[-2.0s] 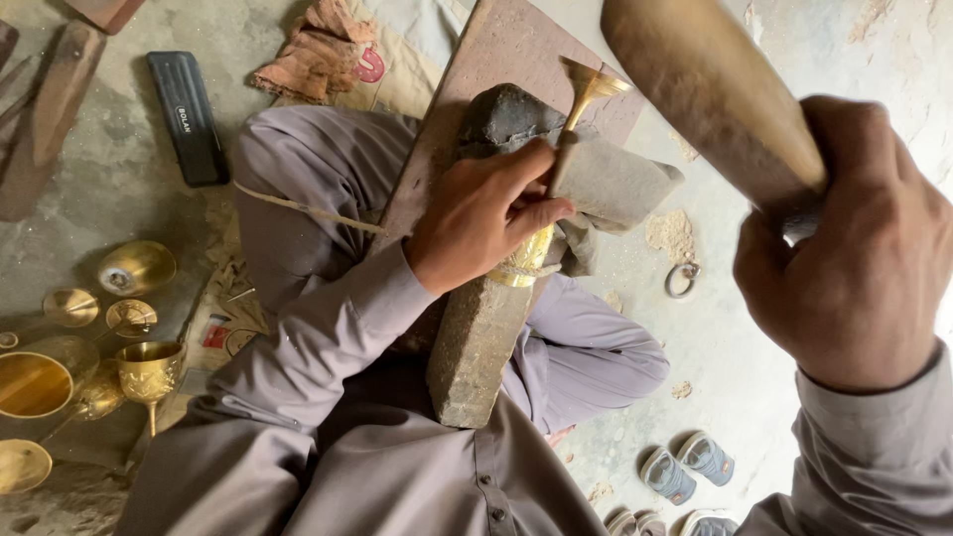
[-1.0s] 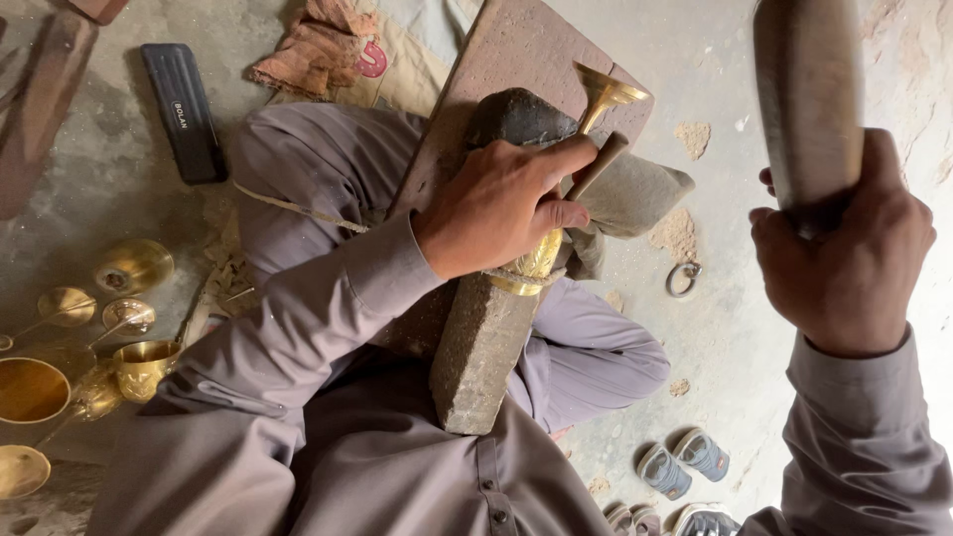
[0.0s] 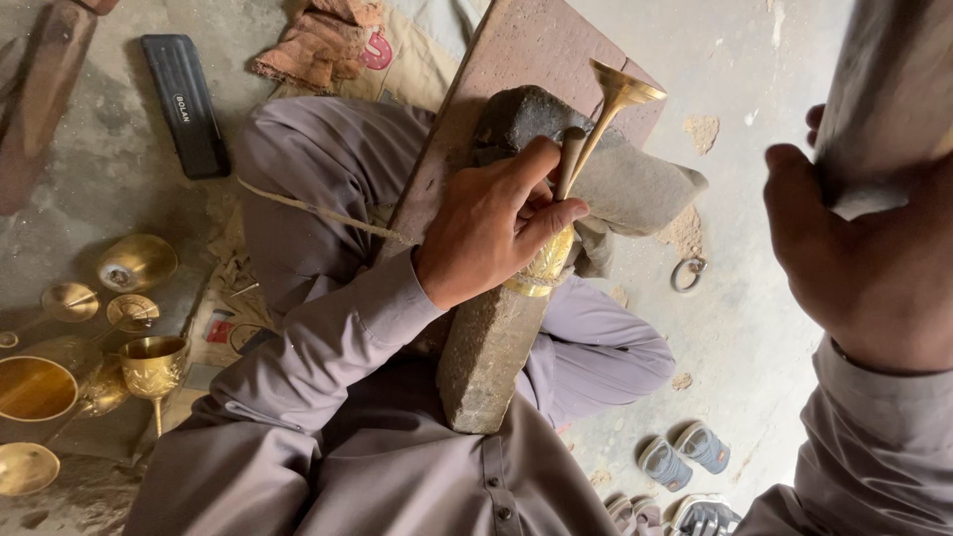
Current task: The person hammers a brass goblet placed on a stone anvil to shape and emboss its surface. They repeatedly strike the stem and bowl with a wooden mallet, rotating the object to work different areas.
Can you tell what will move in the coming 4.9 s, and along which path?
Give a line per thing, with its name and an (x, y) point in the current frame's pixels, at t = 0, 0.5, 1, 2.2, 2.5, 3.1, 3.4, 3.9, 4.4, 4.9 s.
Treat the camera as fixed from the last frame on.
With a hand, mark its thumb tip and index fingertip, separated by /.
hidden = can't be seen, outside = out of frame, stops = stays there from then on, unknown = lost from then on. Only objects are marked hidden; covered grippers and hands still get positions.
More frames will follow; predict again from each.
wooden mallet bar: (886, 104) (802, 194) (651, 360) (723, 228) (733, 218) (745, 242) (738, 197) (731, 195) (712, 223) (707, 223)
small chisel punch: (566, 170) (616, 196) (586, 198) (623, 190) (624, 187) (630, 210) (629, 209) (636, 216) (640, 222) (643, 227)
left hand: (581, 207)/(565, 167) (600, 241)/(611, 188) (596, 233)/(610, 175) (626, 216)/(619, 183) (625, 219)/(617, 184) (634, 239)/(632, 197) (631, 239)/(632, 194) (637, 243)/(641, 200) (645, 243)/(658, 194) (646, 251)/(655, 203)
right hand: (791, 151)/(832, 118) (782, 242)/(818, 205) (623, 346)/(625, 354) (735, 242)/(737, 214) (741, 255)/(739, 229) (734, 245)/(762, 214) (715, 226)/(734, 204) (691, 220)/(708, 199) (704, 234)/(728, 214) (701, 230)/(716, 216)

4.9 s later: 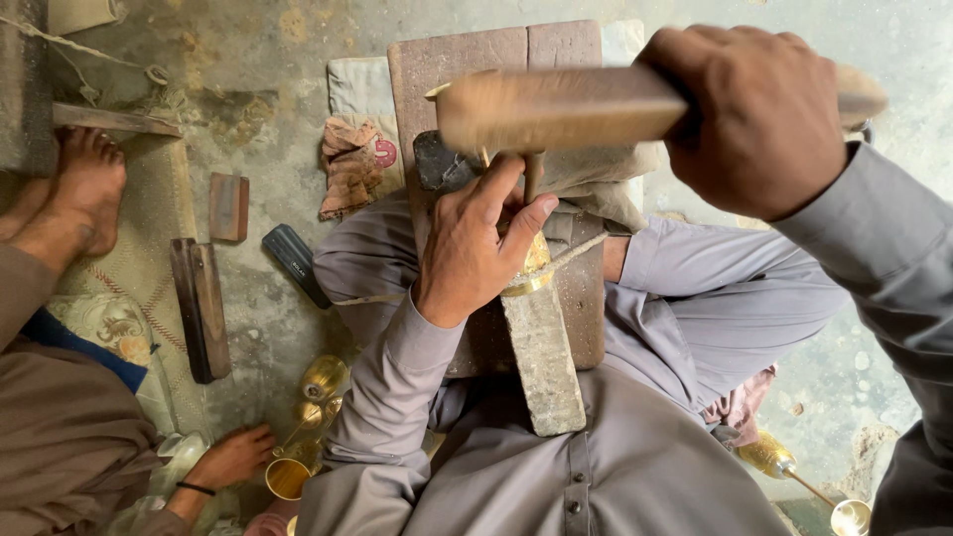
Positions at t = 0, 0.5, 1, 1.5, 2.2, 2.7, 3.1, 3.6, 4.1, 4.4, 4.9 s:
wooden mallet bar: (655, 104) (657, 101) (661, 97) (661, 113) (666, 134) (673, 136) (647, 141) (678, 144) (673, 172) (664, 203) (810, 136)
small chisel punch: (533, 180) (530, 182) (533, 185) (529, 190) (530, 205) (535, 212) (538, 216) (542, 218) (543, 224) (537, 209) (526, 183)
left hand: (554, 199)/(530, 152) (551, 200)/(532, 157) (555, 204)/(536, 161) (554, 205)/(534, 177) (556, 212)/(539, 194) (559, 218)/(535, 208) (561, 222)/(543, 198) (566, 229)/(545, 212) (563, 235)/(547, 216) (537, 210)/(524, 173) (549, 205)/(528, 171)
right hand: (657, 115)/(658, 92) (662, 120)/(662, 96) (671, 123)/(673, 98) (669, 125)/(670, 96) (669, 134)/(675, 101) (680, 152)/(674, 116) (667, 159)/(675, 118) (693, 159)/(683, 117) (690, 175)/(698, 143) (710, 215)/(710, 159) (720, 219)/(773, 136)

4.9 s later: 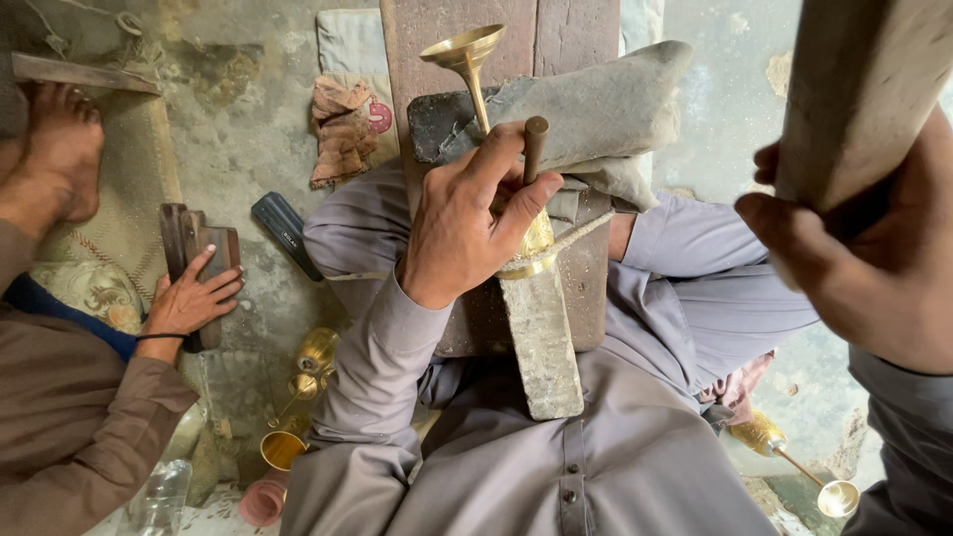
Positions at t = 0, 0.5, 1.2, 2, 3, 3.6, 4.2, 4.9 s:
wooden mallet bar: (856, 112) (738, 102) (886, 120) (687, 149) (679, 50) (659, 190) (694, 390) (694, 390)
small chisel punch: (532, 156) (526, 147) (534, 195) (525, 188) (520, 182) (519, 186) (355, 285) (382, 309)
left hand: (556, 182)/(534, 143) (551, 176)/(528, 146) (556, 217)/(542, 171) (543, 210)/(525, 185) (540, 211)/(521, 183) (539, 209)/(521, 188) (381, 273)/(353, 268) (411, 303)/(380, 293)
right hand: (745, 202)/(812, 110) (804, 126)/(798, 57) (773, 199)/(847, 64) (852, 145)/(858, 33) (760, 113)/(799, 15) (836, 155)/(788, 103) (721, 352)/(702, 322) (807, 467)/(755, 444)

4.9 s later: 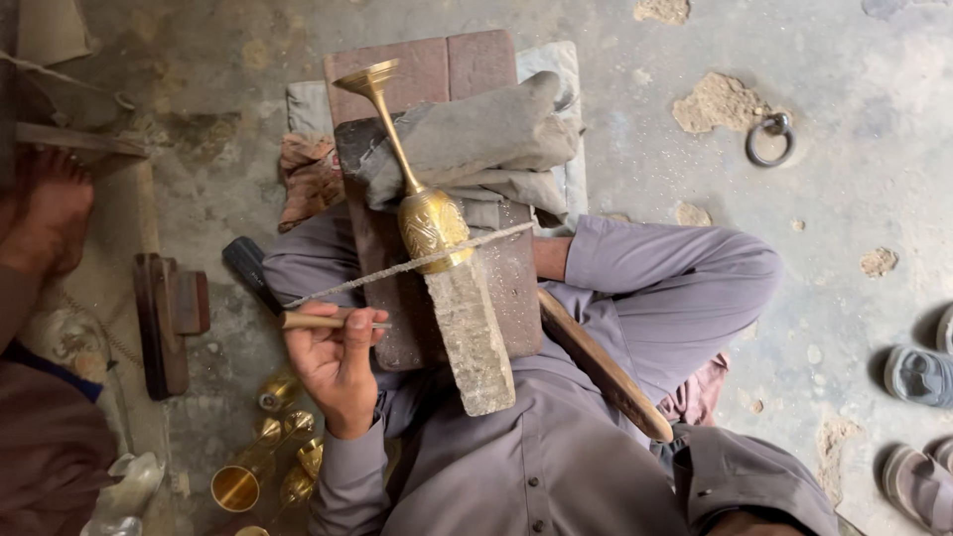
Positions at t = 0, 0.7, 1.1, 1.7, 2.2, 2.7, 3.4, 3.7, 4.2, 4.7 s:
wooden mallet bar: (603, 366) (573, 322) (582, 316) (694, 207) (495, 34) (499, 47) (502, 42) (501, 35) (668, 80) (608, 69)
small chisel punch: (334, 322) (384, 174) (392, 159) (406, 152) (398, 148) (399, 152) (392, 152) (393, 145) (364, 149) (425, 146)
left hand: (360, 315)/(333, 308) (416, 183)/(381, 139) (426, 159)/(396, 159) (434, 159)/(407, 145) (425, 154)/(404, 146) (422, 153)/(399, 135) (418, 155)/(398, 134) (423, 160)/(401, 135) (402, 175)/(374, 144) (444, 183)/(424, 145)
right hand: (687, 416)/(652, 409) (567, 347)/(589, 319) (579, 331)/(600, 326) (678, 269)/(701, 198) (516, 10)/outside (543, 37)/(494, 13) (540, 30)/(503, 9) (546, 33)/(512, 16) (629, 143)/(675, 85) (630, 133)/(627, 48)

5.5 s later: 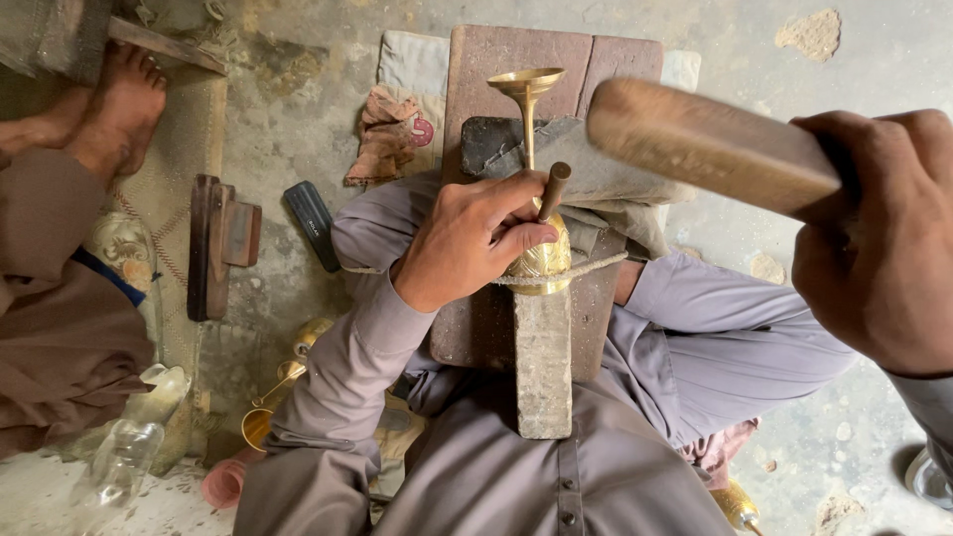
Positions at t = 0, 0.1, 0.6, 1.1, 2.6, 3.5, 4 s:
wooden mallet bar: (774, 167) (795, 135) (745, 177) (757, 182) (735, 172) (789, 192) (727, 201)
small chisel punch: (549, 199) (550, 196) (550, 203) (552, 195) (536, 193) (516, 211) (507, 221)
left hand: (557, 233)/(549, 192) (556, 230)/(548, 193) (559, 233)/(549, 194) (558, 236)/(548, 197) (545, 234)/(542, 189) (541, 241)/(513, 193) (534, 239)/(506, 224)
right hand: (820, 204)/(817, 123) (806, 216)/(822, 131) (807, 197)/(806, 122) (811, 221)/(807, 146) (781, 179)/(767, 139) (839, 223)/(825, 173) (745, 170)/(723, 151)

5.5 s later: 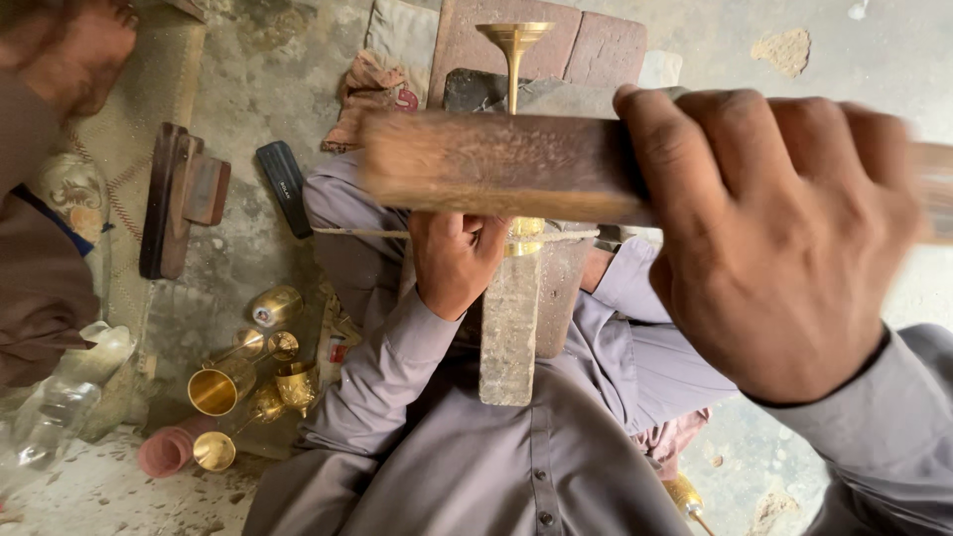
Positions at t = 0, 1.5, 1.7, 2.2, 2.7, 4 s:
wooden mallet bar: (670, 174) (690, 192) (659, 184) (701, 181) (710, 191) (749, 102)
left hand: (516, 198)/(495, 188) (517, 209)/(496, 203) (524, 217)/(495, 212) (520, 203)/(495, 201) (520, 207)/(504, 191) (566, 173)/(542, 134)
right hand: (657, 153)/(673, 94) (668, 172)/(685, 109) (667, 185)/(696, 117) (683, 173)/(691, 105) (705, 169)/(715, 101) (794, 133)/(792, 66)

